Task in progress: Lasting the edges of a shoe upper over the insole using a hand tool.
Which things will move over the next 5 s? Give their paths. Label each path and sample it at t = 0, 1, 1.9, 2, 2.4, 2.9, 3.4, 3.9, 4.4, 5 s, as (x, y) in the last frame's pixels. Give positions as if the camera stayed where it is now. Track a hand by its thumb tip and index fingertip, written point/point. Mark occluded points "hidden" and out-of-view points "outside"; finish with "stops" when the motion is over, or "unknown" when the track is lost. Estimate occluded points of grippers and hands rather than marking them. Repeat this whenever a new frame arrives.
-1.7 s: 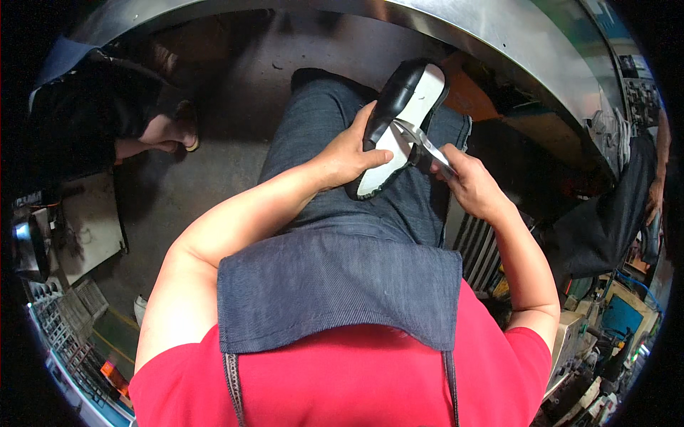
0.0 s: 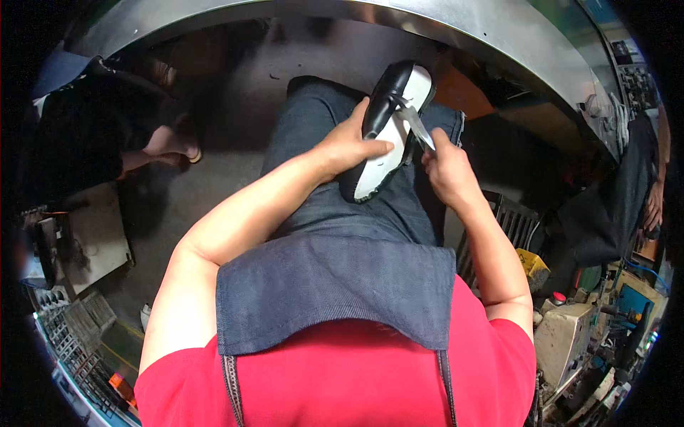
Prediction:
metal lasting pliers: (419, 129) (413, 153) (415, 140) (410, 146) (411, 163) (414, 161) (414, 166) (417, 157) (417, 152) (412, 150)
left hand: (391, 148)/(381, 101) (381, 162)/(371, 106) (379, 169)/(372, 103) (377, 170)/(373, 104) (377, 166)/(372, 104) (377, 169)/(370, 107) (382, 164)/(363, 102) (382, 167)/(361, 105) (383, 159)/(362, 105) (383, 157)/(363, 103)
right hand: (434, 159)/(430, 151) (438, 173)/(437, 166) (428, 172)/(425, 165) (431, 177)/(425, 169) (439, 194)/(428, 181) (432, 181)/(432, 174) (433, 207)/(429, 192) (441, 186)/(441, 173) (435, 164)/(437, 157) (442, 163)/(438, 154)

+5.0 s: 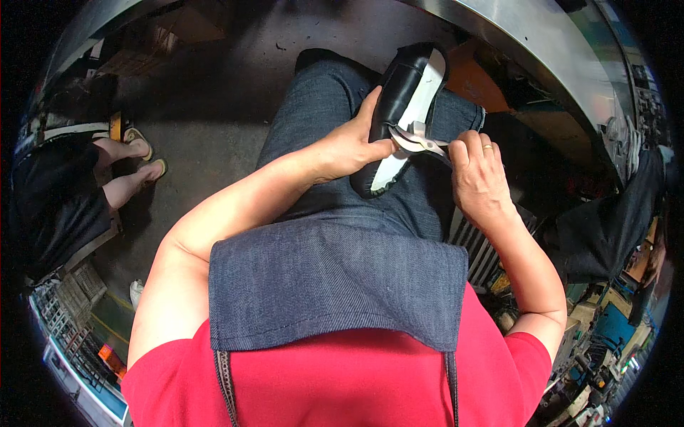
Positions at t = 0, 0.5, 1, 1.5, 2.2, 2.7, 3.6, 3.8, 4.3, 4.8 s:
black leather shoe with white insole: (402, 116) (404, 117) (406, 117) (404, 117) (404, 117) (414, 120) (417, 140) (425, 141) (430, 140) (432, 139)
metal lasting pliers: (429, 145) (430, 145) (433, 158) (426, 144) (430, 138) (469, 149) (482, 147) (465, 161) (452, 173) (452, 169)
left hand: (398, 149)/(381, 87) (396, 159)/(385, 91) (402, 125)/(385, 91) (397, 158)/(391, 89) (391, 164)/(388, 87) (404, 119)/(418, 108) (431, 120)/(416, 88) (416, 146)/(404, 99) (414, 143)/(406, 104) (414, 156)/(404, 102)
right hand: (458, 163)/(456, 153) (451, 162)/(455, 155) (463, 177)/(457, 167) (441, 175)/(440, 166) (436, 173)/(439, 164) (420, 178)/(444, 173) (472, 194)/(472, 156) (464, 218)/(456, 176) (475, 221)/(458, 185) (470, 194)/(466, 182)

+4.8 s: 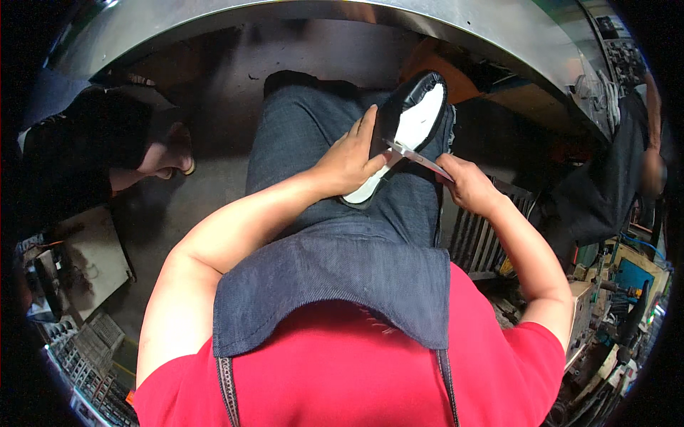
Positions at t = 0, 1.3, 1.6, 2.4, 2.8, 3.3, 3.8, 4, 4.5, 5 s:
black leather shoe with white insole: (398, 137) (388, 135) (384, 135) (386, 146) (383, 147) (375, 145) (378, 147) (376, 144) stops
metal lasting pliers: (423, 161) (420, 162) (435, 157) (433, 152) (429, 156) (432, 158) (429, 160) (424, 158) (447, 154) (435, 132)
left hand: (383, 157)/(365, 109) (389, 158)/(370, 99) (395, 140)/(379, 100) (405, 142)/(397, 104) (407, 116)/(402, 101) (405, 114)/(403, 104) (407, 122)/(403, 108) (409, 115)/(404, 107) (419, 121)/(401, 99) (414, 137)/(398, 106)
right hand: (447, 181)/(439, 170) (436, 195)/(428, 186) (445, 200)/(430, 184) (445, 174)/(439, 170) (447, 185)/(435, 176) (444, 192)/(432, 182) (438, 183)/(435, 180) (434, 190)/(430, 182) (446, 199)/(441, 183) (443, 173)/(439, 163)

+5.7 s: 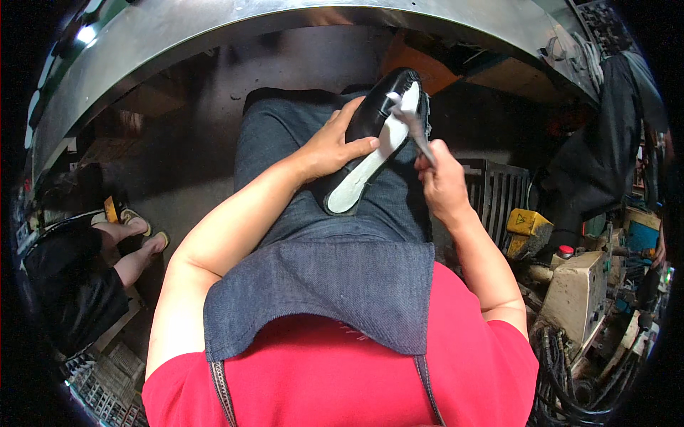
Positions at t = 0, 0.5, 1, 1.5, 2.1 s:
black leather shoe with white insole: (376, 139) (376, 139) (362, 136) (407, 111) outside
metal lasting pliers: (416, 130) (420, 133) (391, 160) (453, 185) (349, 159)
left hand: (376, 144)/(366, 98) (374, 142)/(366, 100) (328, 98)/(357, 103) (420, 151)/(412, 69) outside
right hand: (431, 166)/(428, 161) (428, 170)/(424, 166) (416, 185)/(414, 178) (445, 212)/(444, 213) (376, 172)/(369, 162)

